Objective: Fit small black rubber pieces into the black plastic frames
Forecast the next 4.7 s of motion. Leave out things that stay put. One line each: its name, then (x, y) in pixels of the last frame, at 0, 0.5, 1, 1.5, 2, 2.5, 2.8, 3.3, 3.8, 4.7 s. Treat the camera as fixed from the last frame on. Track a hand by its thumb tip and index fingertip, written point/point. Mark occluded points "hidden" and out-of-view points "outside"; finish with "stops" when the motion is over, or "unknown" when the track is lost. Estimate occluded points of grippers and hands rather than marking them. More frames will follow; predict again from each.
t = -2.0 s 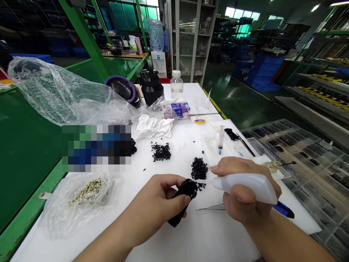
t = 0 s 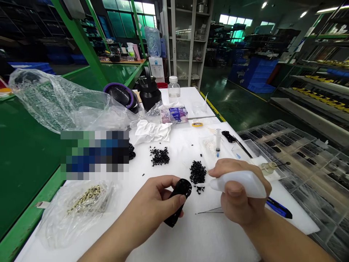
black plastic frame: (178, 201) (176, 198) (170, 195) (160, 178) (182, 153) (175, 162) (172, 167) (166, 175) (166, 176) (169, 169)
white glue squeeze bottle: (240, 183) (247, 181) (191, 142) (191, 148) stops
small black rubber piece: hidden hidden hidden hidden (143, 178) (138, 167) (135, 160) (132, 159) (145, 161) (151, 162)
left hand: (189, 196)/(187, 196) (188, 196)/(184, 196) (175, 197)/(175, 196) (164, 172)/(156, 169) (142, 161)/(142, 154) (140, 177)/(142, 184) (135, 157)/(136, 161) (135, 159)/(137, 157) (140, 157)/(144, 158) (151, 160)/(156, 161)
right hand: (228, 185)/(212, 179) (245, 187)/(218, 173) (185, 150)/(181, 139) (189, 153)/(190, 147) (184, 159)/(179, 160) (180, 165)/(176, 167) (174, 167)/(171, 168) (170, 177)/(165, 178) (171, 179)/(166, 181) (172, 175)/(175, 179)

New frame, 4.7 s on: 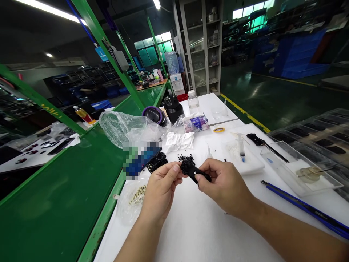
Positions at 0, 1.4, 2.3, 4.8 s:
black plastic frame: (195, 172) (195, 176) (197, 175) (211, 188)
thin metal applicator needle: (327, 170) (327, 170) (327, 170) (215, 200)
left hand: (180, 164)/(184, 165) (184, 169)/(180, 168) (186, 171)/(182, 168) (196, 183)/(197, 180)
right hand: (198, 176)/(201, 180) (198, 179)/(196, 182) (200, 177)/(198, 180) (240, 204)/(246, 201)

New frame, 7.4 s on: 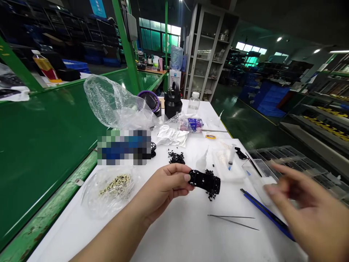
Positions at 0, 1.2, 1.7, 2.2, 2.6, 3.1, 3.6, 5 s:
black plastic frame: (204, 181) (211, 184) (212, 186) (210, 185) (207, 184) (228, 166) (219, 175) (214, 181)
left hand: (193, 176)/(190, 173) (197, 180)/(195, 173) (199, 181)/(193, 176) (196, 181)/(191, 177) (192, 180)/(188, 175) (183, 170)/(184, 168) (178, 165)/(180, 163) (190, 169)/(188, 169)
right hand: (250, 190)/(253, 167) (217, 195)/(218, 173) (217, 197)/(220, 178) (214, 197)/(214, 177) (211, 196)/(210, 177) (224, 176)/(230, 160) (219, 184)/(219, 166) (217, 191)/(214, 171)

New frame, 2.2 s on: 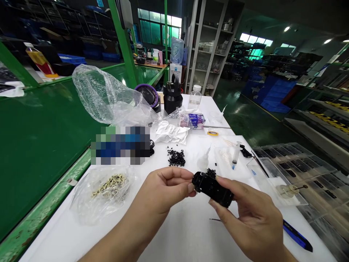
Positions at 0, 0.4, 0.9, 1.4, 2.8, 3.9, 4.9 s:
black plastic frame: (212, 188) (209, 187) (233, 167) (223, 177) (217, 184) (214, 181) (226, 186)
small black rubber piece: hidden hidden hidden hidden (188, 172) (188, 168) (192, 179)
left hand: (197, 184)/(191, 179) (192, 182)/(188, 176) (182, 170)/(183, 168) (177, 164)/(180, 162) (189, 171)/(188, 171) (188, 166)/(188, 170) (192, 180)/(190, 178)
right hand: (217, 203)/(218, 181) (213, 201)/(213, 180) (229, 178)/(235, 160) (223, 188)/(223, 167) (221, 195)/(217, 173) (218, 191)/(213, 172) (235, 197)/(225, 174)

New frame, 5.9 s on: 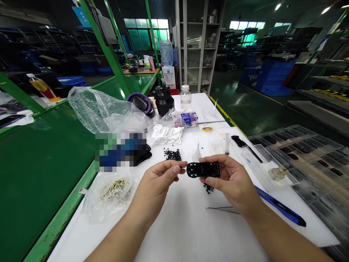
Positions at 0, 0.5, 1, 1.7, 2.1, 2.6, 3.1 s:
black plastic frame: (203, 170) (210, 165) (212, 164) (211, 164) (209, 166) (207, 166) (205, 171)
left hand: (181, 165)/(184, 166) (182, 170)/(182, 175) (188, 170)/(193, 172) (194, 177)/(196, 181) (188, 177)/(188, 182) (191, 177)/(190, 182) (186, 165)/(187, 169)
right hand: (204, 180)/(206, 161) (212, 174)/(215, 157) (214, 172)/(216, 155) (213, 173)/(215, 156) (209, 174)/(210, 158) (209, 174)/(211, 158) (206, 180)/(206, 160)

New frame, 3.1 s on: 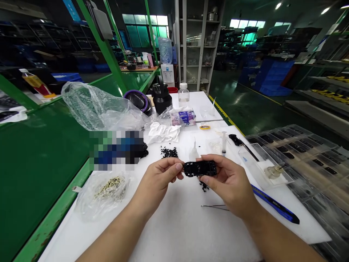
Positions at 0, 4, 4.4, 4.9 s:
black plastic frame: (200, 169) (189, 174) (189, 170) (189, 170)
left hand: (181, 164)/(183, 168) (177, 170)/(174, 166) (175, 166)/(173, 163) (175, 164)/(175, 163)
right hand: (202, 178)/(202, 158) (255, 175)/(254, 152) (192, 178)/(189, 160) (195, 178)/(191, 159)

